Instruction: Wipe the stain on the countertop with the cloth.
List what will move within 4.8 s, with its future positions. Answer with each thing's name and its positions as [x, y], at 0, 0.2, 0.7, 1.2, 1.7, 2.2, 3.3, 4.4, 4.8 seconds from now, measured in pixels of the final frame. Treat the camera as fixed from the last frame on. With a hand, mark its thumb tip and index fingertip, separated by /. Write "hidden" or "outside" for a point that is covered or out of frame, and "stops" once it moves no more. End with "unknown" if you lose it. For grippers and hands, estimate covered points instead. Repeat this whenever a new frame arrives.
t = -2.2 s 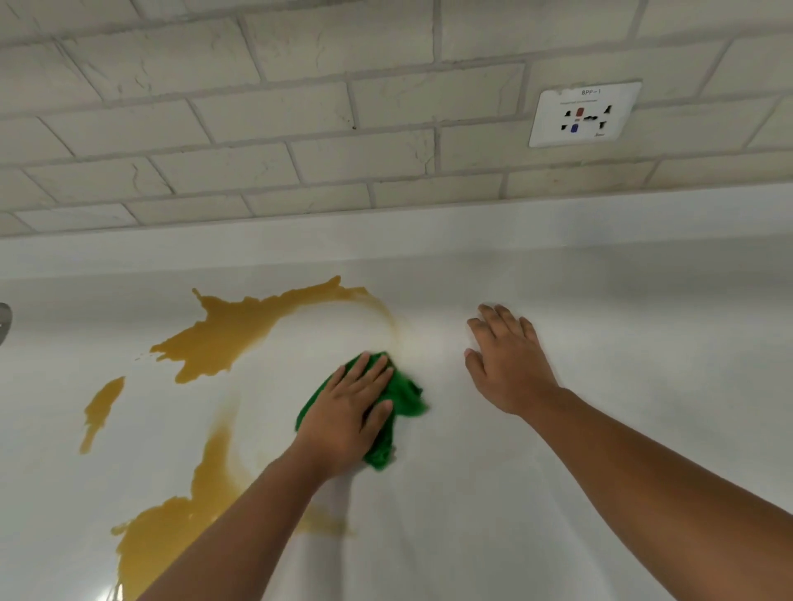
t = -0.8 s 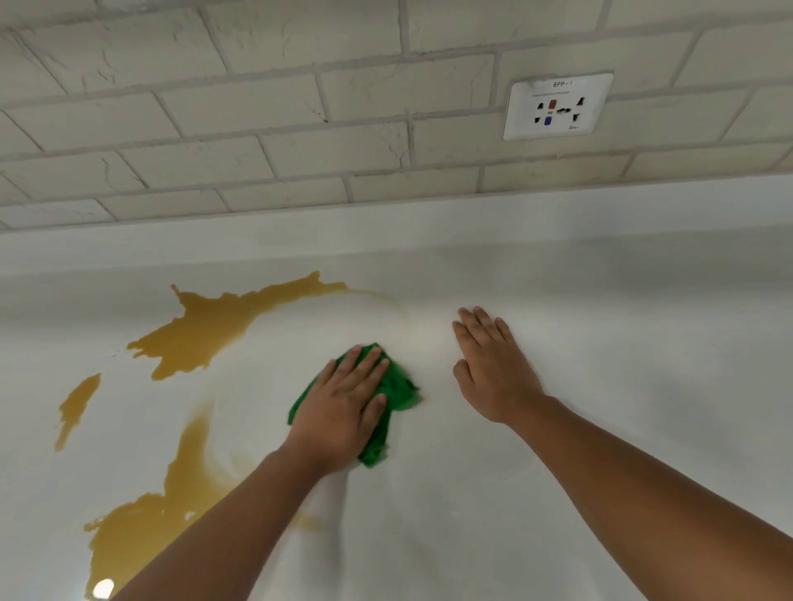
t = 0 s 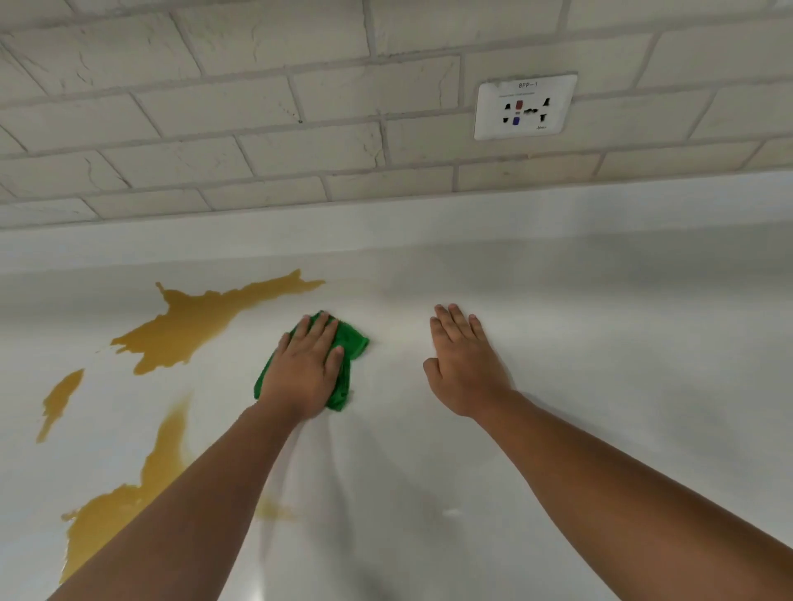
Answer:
green cloth: [312, 358] [348, 314] [341, 425] [335, 513] [268, 511] [211, 516] outside [330, 543] outside
left hand: [337, 346]/[332, 320] [371, 302]/[358, 282] [370, 423]/[373, 380] [369, 519]/[378, 462] [301, 509]/[305, 453] [239, 507]/[247, 453] outside/[425, 564] [372, 523]/[355, 471] [375, 586]/[380, 548]
right hand: [436, 354]/[436, 316] [439, 352]/[438, 311] [442, 382]/[440, 340] [407, 534]/[417, 460] [358, 580]/[382, 493] [364, 579]/[382, 493] [504, 578]/[494, 495] [522, 577]/[502, 500] [500, 562]/[482, 495]

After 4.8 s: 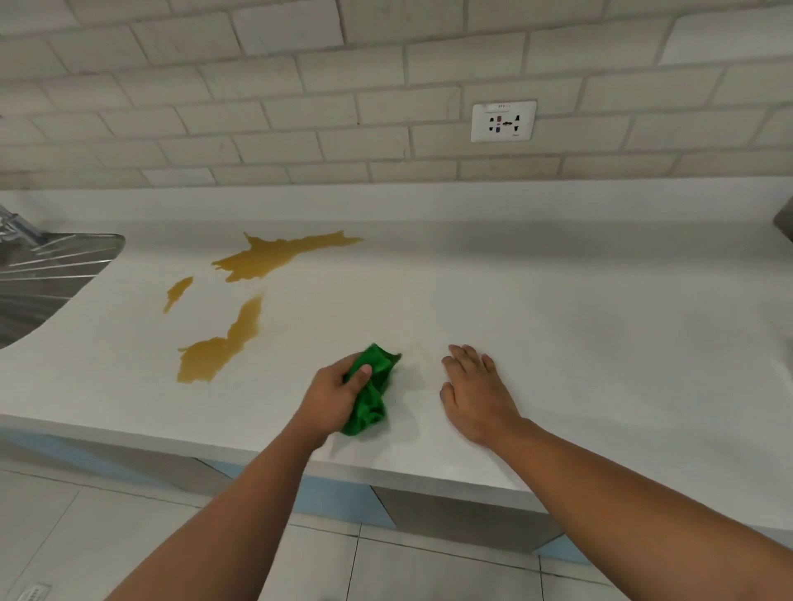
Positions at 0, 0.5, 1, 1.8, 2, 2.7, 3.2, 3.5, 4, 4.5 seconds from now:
green cloth: [369, 389] [313, 383] [400, 347] [396, 402] [308, 398] [239, 413] [228, 411] [153, 372] [167, 394] [230, 388]
left hand: [369, 367]/[374, 355] [329, 383]/[314, 361] [422, 350]/[426, 328] [416, 417]/[430, 387] [330, 403]/[341, 377] [260, 418]/[264, 393] [248, 419]/[260, 391] [170, 366]/[176, 347] [184, 401]/[201, 374] [249, 391]/[263, 361]
right hand: [448, 380]/[445, 357] [414, 369]/[416, 345] [450, 367]/[466, 345] [455, 374]/[466, 348] [427, 372]/[431, 346] [344, 389]/[353, 360] [292, 367]/[304, 344] [278, 365]/[302, 343] [272, 365]/[300, 343] [297, 371]/[323, 347]

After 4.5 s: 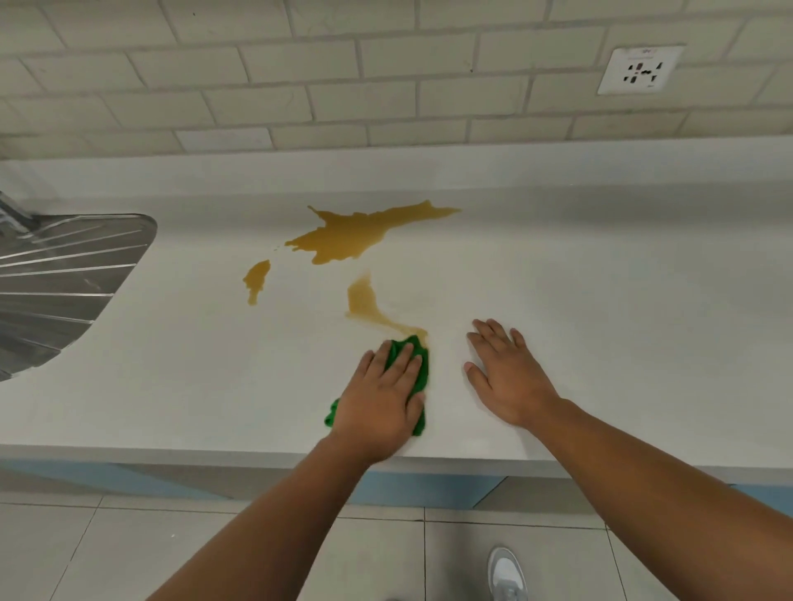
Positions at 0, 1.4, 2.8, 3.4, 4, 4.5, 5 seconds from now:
green cloth: [388, 388] [394, 424] [515, 404] [450, 380] [371, 359] [346, 355] [394, 392]
left hand: [420, 389]/[414, 353] [428, 428]/[427, 388] [556, 402]/[531, 362] [485, 366]/[459, 335] [400, 346]/[385, 318] [378, 356]/[376, 325] [424, 403]/[434, 368]
right hand: [470, 361]/[471, 331] [476, 364]/[472, 331] [619, 386]/[589, 351] [601, 375]/[565, 342] [520, 356]/[509, 329] [507, 351]/[508, 322] [502, 348]/[506, 323]

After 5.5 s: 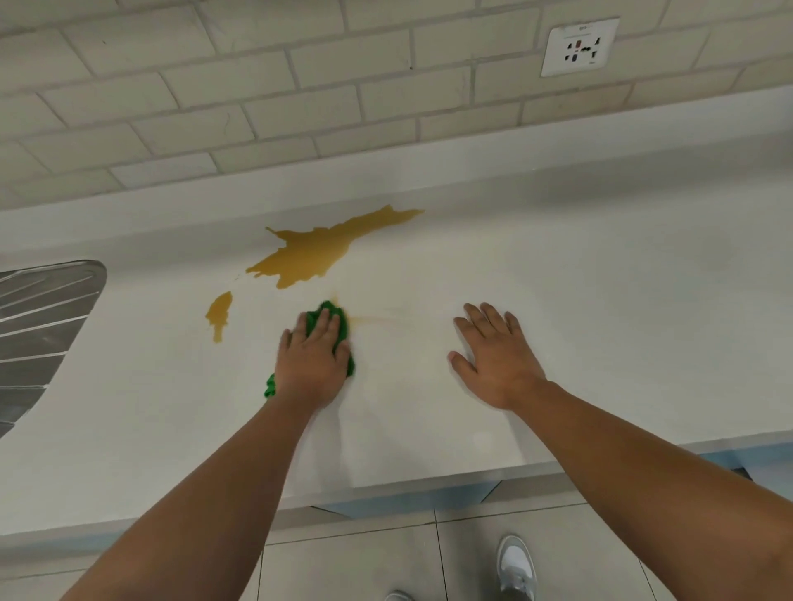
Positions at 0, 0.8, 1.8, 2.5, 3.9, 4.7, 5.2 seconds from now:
green cloth: [315, 351] [342, 375] [322, 349] [305, 316] [379, 319] [459, 333] [466, 272]
left hand: [344, 339]/[334, 312] [373, 376]/[368, 341] [349, 338]/[338, 313] [329, 309]/[319, 288] [407, 311]/[396, 285] [493, 331]/[479, 300] [494, 262]/[475, 243]
right hand: [455, 352]/[459, 316] [444, 336]/[449, 310] [441, 338]/[448, 309] [436, 341]/[447, 305] [437, 341]/[455, 294] [532, 314]/[528, 286] [604, 298]/[599, 278]

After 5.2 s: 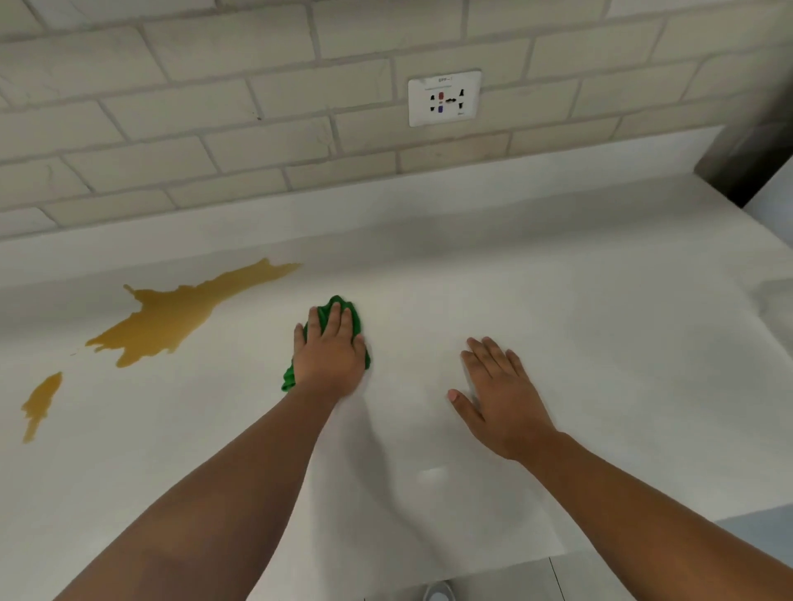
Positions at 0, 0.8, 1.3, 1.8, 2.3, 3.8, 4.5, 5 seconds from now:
green cloth: [330, 344] [430, 355] [287, 435] [246, 556] outside outside [14, 440] [5, 408]
left hand: [358, 333]/[345, 308] [463, 359]/[458, 325] [317, 431]/[312, 392] [280, 572]/[295, 508] outside/[228, 551] [18, 459]/[25, 425] [40, 439]/[61, 402] [30, 406]/[48, 374]
right hand: [455, 386]/[466, 351] [509, 379]/[512, 340] [450, 464]/[454, 406] [394, 545]/[407, 470] [317, 597]/[341, 504] [148, 454]/[181, 413] [99, 456]/[146, 414] [110, 462]/[152, 420]

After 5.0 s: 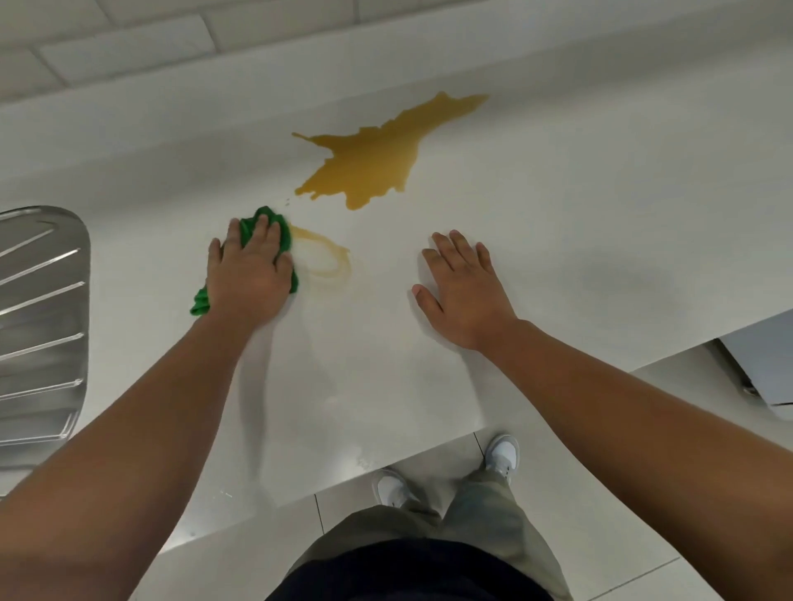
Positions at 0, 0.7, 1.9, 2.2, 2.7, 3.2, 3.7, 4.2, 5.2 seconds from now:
green cloth: [250, 261] [279, 253] [295, 263] [437, 357] [482, 280] [537, 255] [590, 231] [534, 236] [466, 144]
left hand: [283, 254]/[273, 226] [315, 246]/[303, 215] [330, 258]/[316, 228] [469, 382]/[476, 341] [522, 288]/[509, 251] [577, 256]/[560, 223] [628, 233]/[610, 205] [567, 245]/[553, 218] [495, 150]/[491, 127]
right hand: [420, 284]/[429, 248] [426, 278]/[436, 246] [457, 276]/[459, 245] [515, 298]/[511, 271] [629, 309]/[623, 277] [715, 291]/[703, 263] [765, 270]/[746, 245] [695, 223]/[670, 207] [531, 158]/[537, 139]

